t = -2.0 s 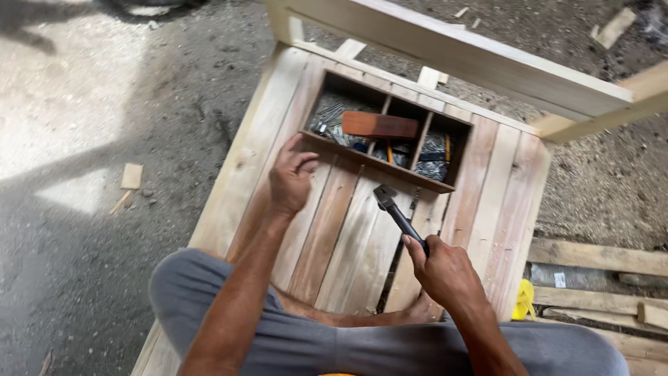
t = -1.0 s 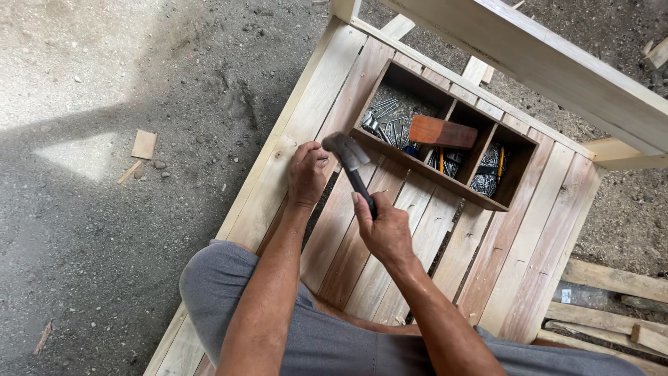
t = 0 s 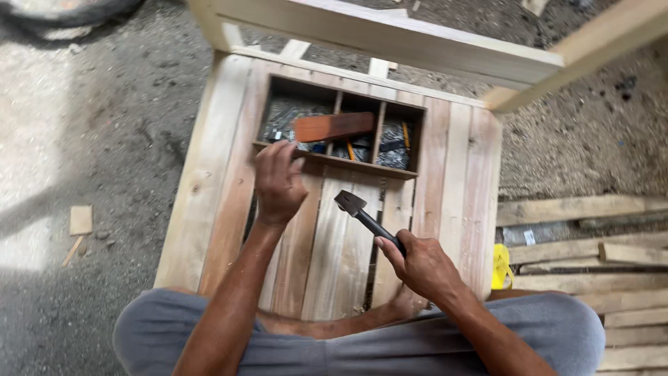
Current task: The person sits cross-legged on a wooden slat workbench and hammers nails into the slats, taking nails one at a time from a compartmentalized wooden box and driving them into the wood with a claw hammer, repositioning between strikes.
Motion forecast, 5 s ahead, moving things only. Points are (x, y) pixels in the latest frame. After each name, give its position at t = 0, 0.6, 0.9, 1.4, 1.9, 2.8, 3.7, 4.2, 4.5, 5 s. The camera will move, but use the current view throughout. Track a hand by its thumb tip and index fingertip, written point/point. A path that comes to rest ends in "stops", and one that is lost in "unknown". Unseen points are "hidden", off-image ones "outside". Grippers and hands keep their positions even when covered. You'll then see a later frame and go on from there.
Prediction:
black claw hammer: (372, 223) (412, 217) (483, 230) (554, 282) (556, 284) (540, 305) (488, 262) (533, 269) (476, 258) outside
reddish-brown wooden block: (333, 126) (331, 142) (396, 169) (456, 230) (469, 237) (477, 247) (475, 260) (473, 278) (465, 278) (485, 281)
left hand: (297, 161)/(294, 142) (339, 149)/(339, 125) (413, 184)/(413, 157) (466, 242)/(468, 226) (479, 245)/(483, 234) (491, 259)/(487, 247) (487, 260)/(489, 248) (481, 269)/(487, 258) (476, 270)/(481, 260) (482, 275)/(491, 261)
right hand: (380, 239)/(397, 253) (419, 239)/(422, 258) (486, 252)/(474, 274) (553, 294)/(526, 313) (561, 312)/(536, 315) (552, 320)/(550, 324) (494, 272)/(495, 277) (535, 285)/(547, 276) (481, 273)/(482, 283) (550, 353)/(555, 340)

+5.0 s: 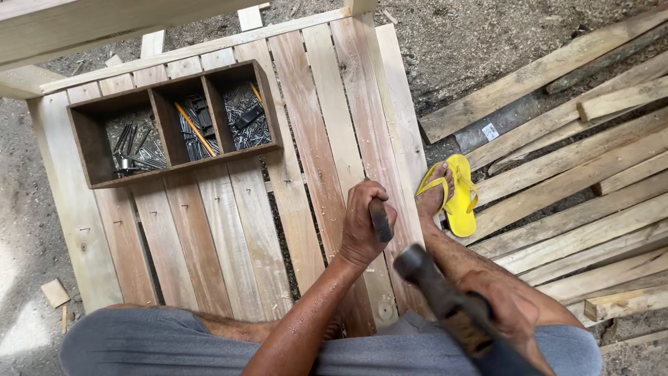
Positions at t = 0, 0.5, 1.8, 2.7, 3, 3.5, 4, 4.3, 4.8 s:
black claw hammer: (466, 316) (418, 269) (375, 180) (350, 150) (356, 154) (352, 174) (380, 217) (380, 240) (395, 262)
reddish-brown wooden block: (379, 218) (369, 209) (360, 218) (306, 183) (310, 215) (303, 216) (329, 194) (327, 195) (345, 201)
left hand: (385, 209)/(379, 194) (381, 209)/(373, 192) (375, 206)/(365, 191) (326, 178)/(316, 167) (323, 213)/(313, 204) (324, 213)/(313, 201) (341, 199)/(332, 182) (342, 199)/(334, 183) (356, 209)/(343, 185)
right hand: (441, 282)/(449, 264) (429, 278)/(435, 255) (389, 187)/(398, 192) (358, 160)/(381, 169) (361, 160)/(389, 173) (358, 186)/(375, 206) (389, 251)/(409, 254) (395, 273)/(409, 272) (396, 283)/(403, 269)

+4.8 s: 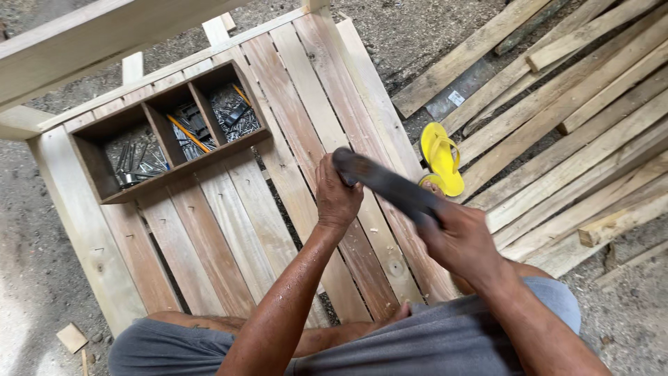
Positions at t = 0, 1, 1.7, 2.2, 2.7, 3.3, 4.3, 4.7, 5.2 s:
black claw hammer: (402, 194) (359, 152) (340, 155) (332, 156) (335, 159) (344, 203) (328, 140) (321, 139) (321, 154)
reddish-brown wooden block: (345, 171) (336, 176) (339, 189) (344, 183) (277, 181) (300, 182) (316, 203) stops
left hand: (357, 177)/(341, 157) (343, 177)/(332, 160) (347, 182)/(338, 168) (352, 180)/(339, 169) (296, 175)/(286, 164) (319, 183)/(303, 170) (325, 200)/(310, 184) stops
right hand: (407, 208)/(411, 202) (383, 168)/(392, 183) (350, 159)/(353, 158) (347, 162)/(361, 167) (345, 164)/(365, 182) (358, 217)/(374, 217) (338, 166)/(347, 171) (336, 158)/(342, 160) (329, 170)/(332, 169)

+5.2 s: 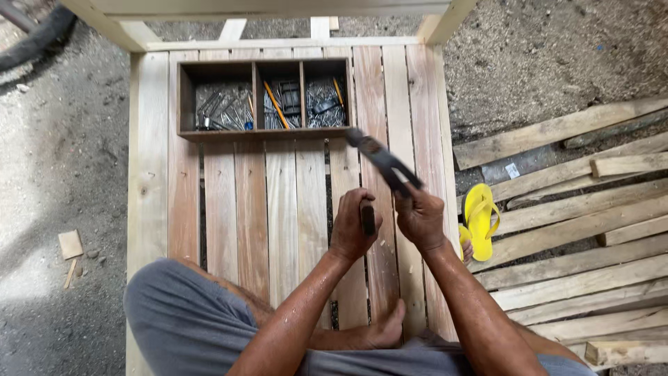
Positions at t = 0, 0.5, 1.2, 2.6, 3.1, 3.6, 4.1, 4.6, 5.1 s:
black claw hammer: (392, 174) (393, 170) (371, 170) (170, 195) (98, 134) (178, 175) (192, 171) (161, 147) (121, 164)
reddish-brown wooden block: (367, 218) (369, 219) (340, 227) (154, 195) (137, 209) (144, 208) (144, 206) (158, 192) (160, 182)
left hand: (375, 216)/(369, 199) (378, 214)/(371, 197) (350, 214)/(347, 201) (167, 199)/(156, 180) (155, 203)/(149, 194) (158, 202)/(151, 191) (161, 201)/(155, 189) (173, 197)/(171, 185) (175, 191)/(174, 180)
right hand: (396, 192)/(396, 192) (388, 185)/(389, 189) (379, 185)/(389, 196) (171, 219)/(182, 210) (103, 181)/(137, 193) (183, 181)/(208, 192) (200, 180)/(224, 188) (177, 176)/(204, 198) (133, 195)/(174, 208)

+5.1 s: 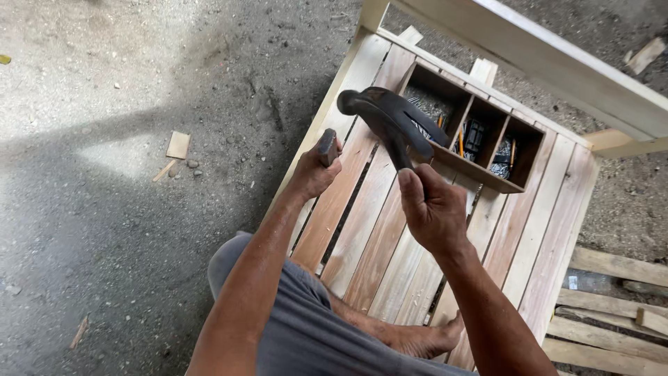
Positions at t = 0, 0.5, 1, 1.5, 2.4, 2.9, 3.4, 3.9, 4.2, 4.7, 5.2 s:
black claw hammer: (396, 141) (495, 161) (420, 154) (390, 194) (445, 231) (441, 234) (444, 222) (470, 233) (450, 212) (409, 179) (418, 176)
reddish-brown wooden block: (328, 147) (328, 153) (331, 155) (333, 163) (368, 182) (393, 192) (394, 189) (396, 196) (394, 197) (388, 198) (387, 200)
left hand: (337, 162)/(338, 151) (337, 166)/(339, 154) (340, 167)/(341, 153) (356, 167)/(356, 157) (382, 186)/(383, 175) (399, 198)/(403, 180) (398, 197)/(397, 169) (397, 207)/(400, 182) (394, 209)/(397, 184) (391, 207)/(393, 187) (391, 203)/(393, 186)
right hand: (401, 174)/(403, 196) (462, 206)/(441, 210) (405, 187)/(403, 185) (391, 210)/(402, 225) (434, 253)/(438, 265) (440, 254)/(443, 262) (441, 243)/(445, 252) (456, 252)/(453, 261) (448, 238)/(446, 246) (420, 194)/(413, 213) (424, 190)/(416, 202)

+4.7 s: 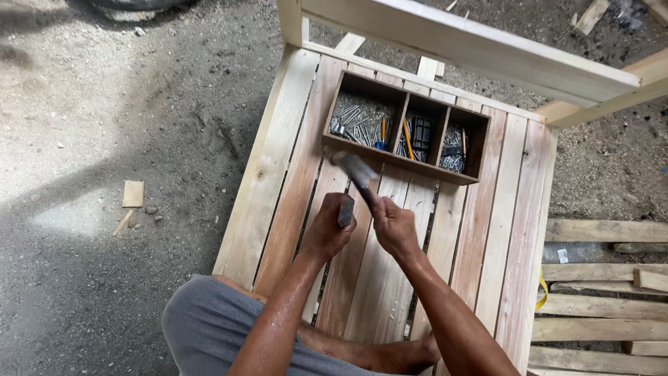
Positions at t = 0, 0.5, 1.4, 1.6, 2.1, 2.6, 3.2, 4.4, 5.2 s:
black claw hammer: (365, 186) (370, 183) (403, 228) (401, 228) (400, 231) (460, 202) (400, 227) (416, 253) (425, 212)
reddish-brown wooden block: (345, 211) (344, 213) (343, 201) (360, 208) (326, 194) (331, 203) (358, 210) (377, 229) (368, 234)
left hand: (351, 219)/(348, 199) (349, 215)/(347, 198) (358, 196)/(358, 183) (379, 208)/(377, 193) (341, 196)/(339, 183) (345, 205)/(343, 194) (371, 213)/(372, 202) (384, 226)/(382, 205) (376, 227)/(376, 209)
right hand: (378, 200)/(377, 220) (376, 197)/(375, 209) (412, 239)/(414, 271) (409, 239)/(407, 271) (408, 244)/(409, 273) (463, 243)/(444, 259) (411, 254)/(403, 269) (423, 277)/(415, 285) (422, 230)/(411, 240)

